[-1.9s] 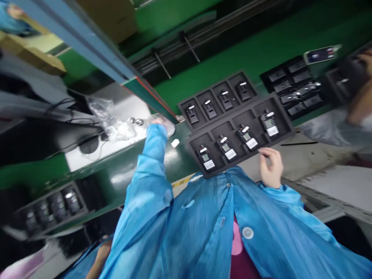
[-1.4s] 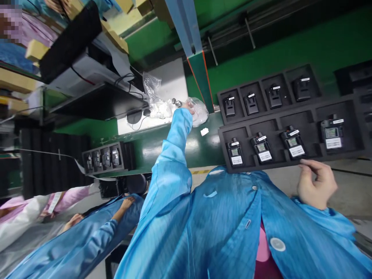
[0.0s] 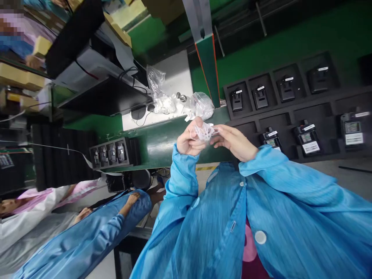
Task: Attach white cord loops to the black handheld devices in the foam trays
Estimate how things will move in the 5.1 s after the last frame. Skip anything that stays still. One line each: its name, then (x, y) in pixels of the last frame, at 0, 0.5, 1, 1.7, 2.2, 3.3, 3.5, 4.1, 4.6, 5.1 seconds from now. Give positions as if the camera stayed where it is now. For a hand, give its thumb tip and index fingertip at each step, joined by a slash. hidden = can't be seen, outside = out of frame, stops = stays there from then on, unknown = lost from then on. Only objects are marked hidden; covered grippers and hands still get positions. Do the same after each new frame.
bunch of white loops: (203, 132) (199, 131) (195, 141) (220, 131) (248, 130) (291, 144) (294, 143) (283, 140) (286, 138) (288, 137)
thin white loop: hidden (228, 126) (230, 128) (233, 130) (290, 127) (311, 137) (308, 137) (304, 136) stops
left hand: (197, 127)/(198, 127) (192, 127)/(194, 129) (188, 126)/(196, 131) (222, 136)/(222, 126) (255, 131)/(251, 120) (298, 144)/(295, 140) (302, 146)/(296, 135) (304, 151)/(298, 147) (305, 152)/(300, 139) (307, 150)/(302, 140)
right hand: (217, 127)/(211, 130) (231, 121)/(231, 127) (225, 126)/(224, 123) (239, 128)/(237, 125) (310, 127)/(306, 123) (319, 140)/(318, 138) (320, 140)/(319, 138) (313, 135)/(308, 132) (313, 135)/(304, 133) (321, 134)/(310, 126)

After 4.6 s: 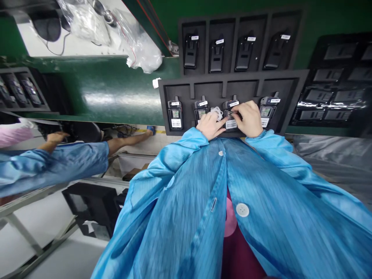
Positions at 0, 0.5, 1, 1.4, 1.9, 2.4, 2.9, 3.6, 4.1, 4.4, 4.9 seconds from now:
bunch of white loops: (217, 113) (219, 113) (219, 113) (217, 109) (218, 109) (206, 112) (201, 110) (209, 111) (207, 113) (181, 104) (183, 116)
thin white loop: hidden hidden hidden hidden hidden hidden hidden hidden (205, 127) (213, 113) (201, 113)
left hand: (225, 130)/(228, 118) (226, 128)/(228, 119) (226, 130)/(228, 119) (227, 127)/(228, 112) (226, 125)/(227, 111) (210, 119)/(212, 98) (198, 119)/(204, 94) (206, 121)/(218, 94) (202, 110)/(215, 98) (177, 99)/(186, 96) (194, 130)/(196, 122)
right hand: (234, 114)/(230, 112) (239, 115)/(237, 106) (238, 129)/(234, 118) (235, 127)/(235, 111) (233, 127)/(235, 111) (236, 130)/(235, 119) (234, 128)/(235, 115) (218, 120)/(222, 121) (210, 134)/(210, 133) (217, 120)/(218, 119) (204, 112)/(206, 112)

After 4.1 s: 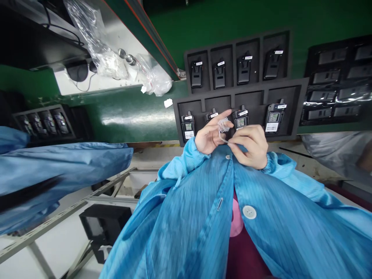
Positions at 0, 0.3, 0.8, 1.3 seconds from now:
bunch of white loops: (224, 126) (198, 120) (196, 129) (202, 126)
thin white loop: (223, 138) (227, 124) (213, 124) (214, 124)
left hand: (220, 123)/(229, 112) (195, 116)/(201, 113) (208, 141)/(208, 133) (214, 140)/(212, 128)
right hand: (229, 144)/(228, 142) (232, 130)/(233, 129) (217, 124)/(218, 124) (217, 121)/(218, 120)

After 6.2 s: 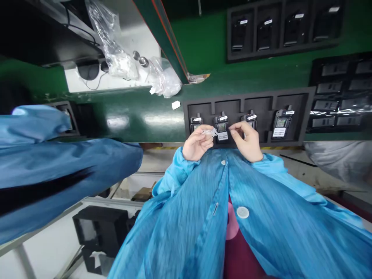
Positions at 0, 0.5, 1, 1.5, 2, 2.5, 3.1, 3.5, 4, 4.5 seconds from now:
bunch of white loops: (209, 133) (209, 127) stops
left hand: (206, 134)/(212, 130) (219, 140)/(219, 128) (219, 140)/(218, 127) (220, 142)/(220, 129) (220, 140)/(219, 128) (220, 138)/(218, 126) (220, 138)/(219, 126) (220, 138)/(220, 126) (220, 141)/(221, 132) (219, 139)/(219, 129)
right hand: (232, 131)/(228, 128) (225, 140)/(225, 128) (225, 141)/(225, 128) (226, 142)/(225, 127) (223, 140)/(224, 124) (226, 142)/(226, 128) (226, 142)/(226, 129) (228, 143)/(227, 133) (226, 144)/(225, 132) (223, 141)/(225, 126)

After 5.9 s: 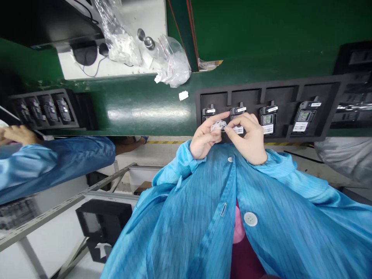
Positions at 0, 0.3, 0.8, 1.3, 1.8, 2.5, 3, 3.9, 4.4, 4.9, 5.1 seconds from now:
bunch of white loops: (219, 126) (215, 126) (209, 126) (182, 125) (193, 123) (194, 123) (195, 120) (195, 120) (190, 118) (203, 120) (224, 117)
thin white loop: hidden (218, 132) (215, 137) (209, 122) stops
left hand: (219, 130)/(225, 113) (215, 127)/(223, 114) (206, 122)/(210, 110) (192, 127)/(198, 125) (207, 134)/(206, 123) (207, 135)/(207, 123) (209, 131)/(206, 118) (207, 131)/(206, 119) (201, 129)/(202, 118) (203, 118)/(205, 110) (225, 115)/(225, 103)
right hand: (227, 128)/(230, 130) (222, 133)/(223, 134) (222, 133)/(224, 133) (213, 121)/(215, 121) (212, 119)/(215, 118) (217, 128)/(214, 122) (212, 131)/(211, 119) (215, 135)/(211, 124) (214, 131)/(213, 119) (228, 129)/(225, 116) (298, 116)/(302, 101)

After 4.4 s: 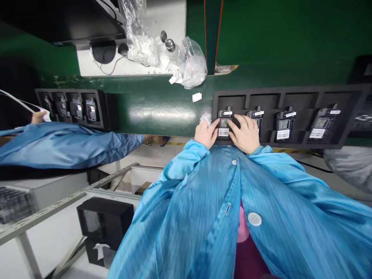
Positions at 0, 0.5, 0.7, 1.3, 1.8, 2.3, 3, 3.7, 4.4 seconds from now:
bunch of white loops: (205, 119) (222, 121) (244, 119) (287, 128) (289, 120) (295, 119) (293, 119) (301, 120) (257, 117)
black device back cover: hidden outside outside (354, 124) (353, 124) (353, 121) (320, 127) stops
left hand: (217, 130)/(218, 119) (223, 118)/(224, 111) (246, 116)/(246, 105) (300, 135)/(295, 135) (304, 138)/(301, 119) (304, 139)/(307, 119) (304, 139)/(304, 118) (308, 140)/(314, 121) (273, 127)/(264, 116)
right hand: (230, 132)/(228, 121) (247, 131)/(244, 118) (323, 121)/(328, 106) (364, 116)/(370, 125) (355, 121)/outside (366, 120)/outside (324, 126)/(321, 115) (362, 110)/outside (370, 102)/outside

